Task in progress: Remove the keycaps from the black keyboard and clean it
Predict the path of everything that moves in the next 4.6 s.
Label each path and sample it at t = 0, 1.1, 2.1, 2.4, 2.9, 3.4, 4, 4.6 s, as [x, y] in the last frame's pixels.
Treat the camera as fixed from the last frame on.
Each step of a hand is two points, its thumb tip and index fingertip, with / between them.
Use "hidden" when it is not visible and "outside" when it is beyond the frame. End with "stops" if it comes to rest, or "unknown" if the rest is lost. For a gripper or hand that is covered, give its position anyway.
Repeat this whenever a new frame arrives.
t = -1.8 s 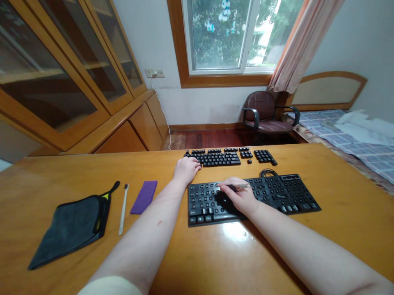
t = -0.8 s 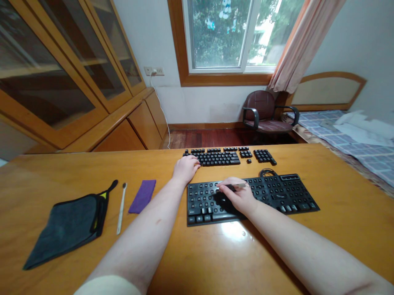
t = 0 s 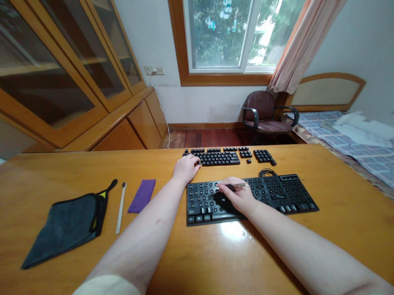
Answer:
keycap puller with black handle: [230, 188] [231, 187] [230, 188] [231, 187] [230, 187] [231, 187] [225, 185] [212, 202]
left hand: [200, 165]/[200, 163] [197, 166]/[196, 166] [198, 165]/[199, 165] [198, 165]/[200, 164] [199, 165]/[201, 163] [195, 161]/[198, 160] [209, 229]/[215, 213] [216, 247]/[221, 213]
right hand: [221, 187]/[218, 188] [221, 186]/[218, 188] [221, 187]/[217, 189] [221, 187]/[217, 189] [221, 187]/[218, 189] [222, 186]/[218, 188] [219, 186]/[219, 187] [208, 205]/[209, 208]

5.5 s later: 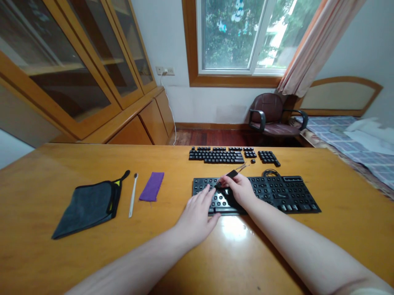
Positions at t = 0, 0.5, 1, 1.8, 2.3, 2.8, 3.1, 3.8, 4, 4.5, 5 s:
keycap puller with black handle: [231, 175] [233, 175] [230, 179] [231, 185] [235, 184] [234, 181] stops
small black keycap: [219, 186] [218, 181] [215, 180] [215, 183] [206, 159] [204, 165] [202, 164] [201, 162] stops
left hand: [217, 214]/[217, 190] [220, 185]/[221, 179] [218, 183]/[220, 178] [218, 180]/[217, 178] [205, 159]/[206, 156] [203, 168]/[206, 163] [201, 166]/[203, 164] stops
right hand: [223, 177]/[221, 179] [225, 177]/[222, 179] [222, 181]/[220, 181] [221, 187]/[218, 184] [223, 184]/[220, 182] stops

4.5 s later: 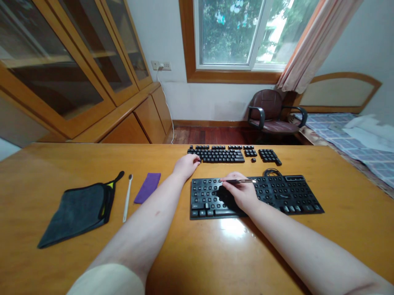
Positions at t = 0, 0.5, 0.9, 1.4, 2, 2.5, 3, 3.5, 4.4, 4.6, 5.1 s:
keycap puller with black handle: [233, 182] [233, 182] [233, 182] [233, 182] [233, 181] [222, 186] [216, 193] [211, 196] [227, 179] [229, 175] [229, 177]
small black keycap: [206, 206] [206, 206] [206, 206] [206, 206] [206, 206] [206, 206] hidden hidden [212, 191] [214, 183] [212, 183]
left hand: [199, 163]/[199, 161] [200, 163]/[200, 161] [200, 163]/[200, 161] [200, 163]/[200, 161] [200, 162]/[201, 161] [198, 158]/[199, 155] [213, 216]/[209, 186] [213, 213]/[208, 187] [211, 199]/[208, 182] [215, 185]/[215, 176] [215, 185]/[216, 179]
right hand: [224, 183]/[221, 182] [224, 182]/[221, 182] [224, 183]/[221, 182] [224, 183]/[220, 182] [224, 183]/[221, 183] [215, 194]/[215, 190] [213, 197]/[213, 202] [208, 202]/[208, 204] [219, 183]/[216, 184] [223, 179]/[220, 179] [222, 181]/[218, 179]

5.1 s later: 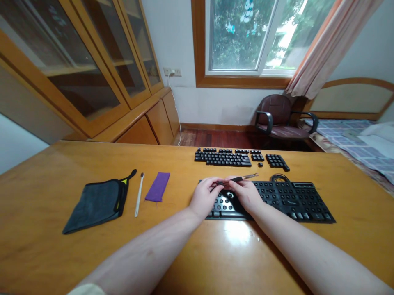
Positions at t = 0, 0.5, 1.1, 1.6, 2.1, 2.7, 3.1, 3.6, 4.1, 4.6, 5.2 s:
small black keycap: [219, 184] [220, 184] [219, 183] [221, 184] [221, 185] [220, 183] [218, 173] [203, 163] stops
left hand: [222, 186]/[223, 181] [220, 186]/[221, 182] [221, 185]/[221, 181] [221, 186]/[223, 181] [221, 187]/[221, 186] [224, 192]/[227, 183] [217, 176]/[217, 168] [202, 166]/[202, 162] stops

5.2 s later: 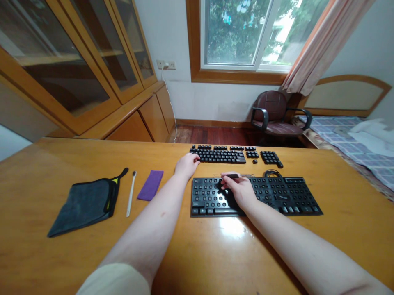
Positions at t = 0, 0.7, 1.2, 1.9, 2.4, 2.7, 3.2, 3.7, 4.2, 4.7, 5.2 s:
keycap puller with black handle: [233, 176] [223, 182] [217, 189] [210, 204] [217, 196] [221, 189] [215, 192] [211, 203] [213, 202] [216, 199] [223, 189]
black keyboard: [255, 196] [255, 196] [262, 198] stops
wide black Shift keycap: [198, 204] [198, 204] [198, 204] hidden hidden hidden hidden hidden hidden hidden [205, 199]
left hand: [199, 162]/[200, 160] [205, 189]/[205, 171] [211, 215]/[207, 183] [213, 212]/[212, 186] [216, 212]/[214, 186] [213, 211]/[214, 186] [212, 212]/[212, 187] [213, 211]/[212, 187] [215, 211]/[213, 187] [215, 211]/[214, 188] [207, 202]/[210, 195]
right hand: [225, 177]/[221, 176] [219, 186]/[214, 184] [213, 193]/[213, 194] [209, 208]/[206, 206] [213, 200]/[210, 202] [216, 191]/[214, 194] [211, 195]/[214, 200] [208, 207]/[205, 206] [211, 206]/[208, 206] [212, 202]/[209, 205] [217, 190]/[216, 198]

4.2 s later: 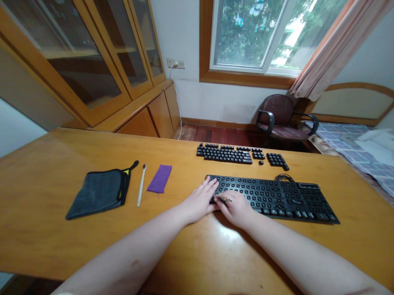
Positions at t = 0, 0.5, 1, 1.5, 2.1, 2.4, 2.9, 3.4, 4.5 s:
keycap puller with black handle: [220, 198] [223, 195] [230, 186] [237, 180] [241, 175] [241, 176] [240, 176] [240, 176] [237, 179]
wide black Shift keycap: hidden hidden [213, 194] [218, 189] [200, 161] [200, 158] stops
left hand: [221, 207]/[219, 184] [221, 207]/[220, 186] [214, 197]/[217, 191] [214, 190]/[217, 186] [198, 163]/[199, 161] [197, 160]/[199, 155] [199, 159]/[201, 158] [200, 159]/[202, 158] [219, 203]/[223, 187]
right hand: [218, 201]/[215, 201] [219, 197]/[216, 200] [224, 187]/[223, 194] [231, 180]/[228, 182] [234, 176]/[230, 179] stops

